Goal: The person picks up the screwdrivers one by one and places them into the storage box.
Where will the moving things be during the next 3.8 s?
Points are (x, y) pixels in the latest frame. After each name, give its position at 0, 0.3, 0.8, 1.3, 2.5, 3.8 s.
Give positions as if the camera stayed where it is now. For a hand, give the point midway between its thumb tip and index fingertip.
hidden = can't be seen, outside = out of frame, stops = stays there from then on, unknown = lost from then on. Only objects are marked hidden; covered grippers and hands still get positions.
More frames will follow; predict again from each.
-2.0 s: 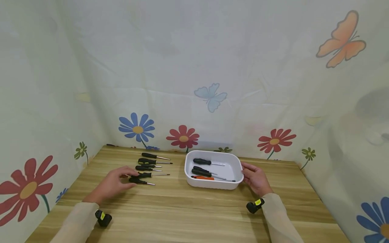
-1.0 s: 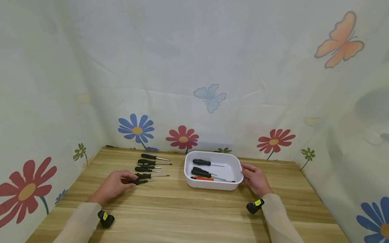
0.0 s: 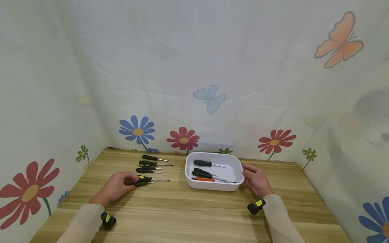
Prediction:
small black-handled screwdriver: (141, 184) (140, 182) (143, 179) (149, 171) (177, 160) (204, 163)
left hand: (135, 182) (135, 181) (139, 177) (146, 170) (173, 159) (194, 158)

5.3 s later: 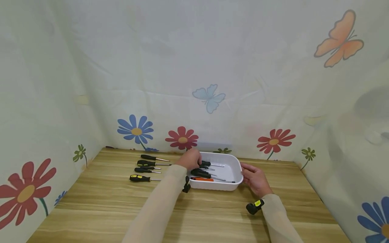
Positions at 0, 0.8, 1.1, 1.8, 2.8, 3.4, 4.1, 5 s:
left hand: (195, 165) (195, 165) (194, 164) (197, 164) (186, 162) (172, 165) (147, 170) (138, 174)

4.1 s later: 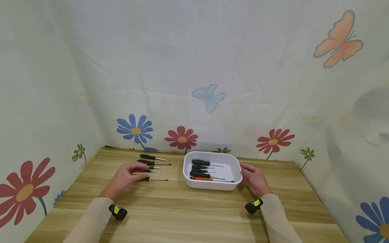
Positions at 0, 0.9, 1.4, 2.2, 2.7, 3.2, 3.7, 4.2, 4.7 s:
black and yellow screwdriver: (148, 179) (147, 179) (147, 179) (147, 179) (151, 174) (151, 168) (157, 165) (167, 163) (181, 164)
left hand: (146, 169) (137, 173) (138, 174) (139, 176) (142, 173) (141, 169) (146, 165) (156, 163) (171, 162)

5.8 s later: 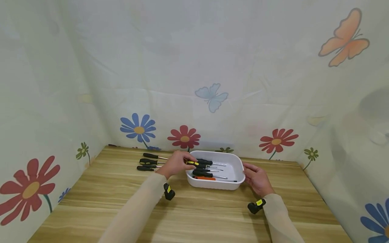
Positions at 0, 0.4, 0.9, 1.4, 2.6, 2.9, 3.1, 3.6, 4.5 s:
black and yellow screwdriver: (204, 166) (206, 168) (208, 171) (208, 173) stops
left hand: (193, 164) (197, 165) (198, 168) (198, 172) (197, 172) (195, 166) (194, 163) (185, 157) (155, 161)

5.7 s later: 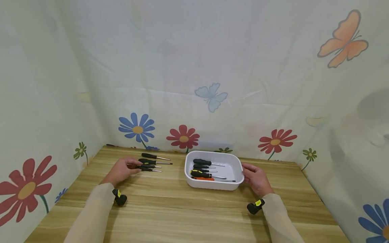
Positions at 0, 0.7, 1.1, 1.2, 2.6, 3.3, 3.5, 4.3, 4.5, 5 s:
black-handled screwdriver: (147, 169) (147, 169) (147, 169) (147, 169) (153, 164) (172, 159) (178, 159) (196, 163) (199, 164) (203, 165)
left hand: (140, 165) (142, 167) (141, 168) (141, 168) (149, 162) (166, 157) (172, 157) (187, 161) (190, 161) (196, 163)

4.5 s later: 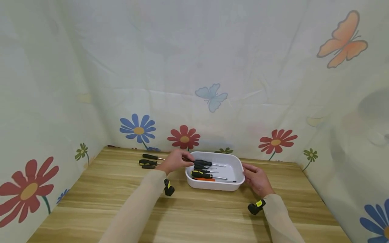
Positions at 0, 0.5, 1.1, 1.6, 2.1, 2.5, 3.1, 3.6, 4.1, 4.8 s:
left hand: (191, 162) (196, 163) (198, 167) (196, 168) (196, 168) (196, 168) (197, 165) (191, 160) (180, 159) (159, 164)

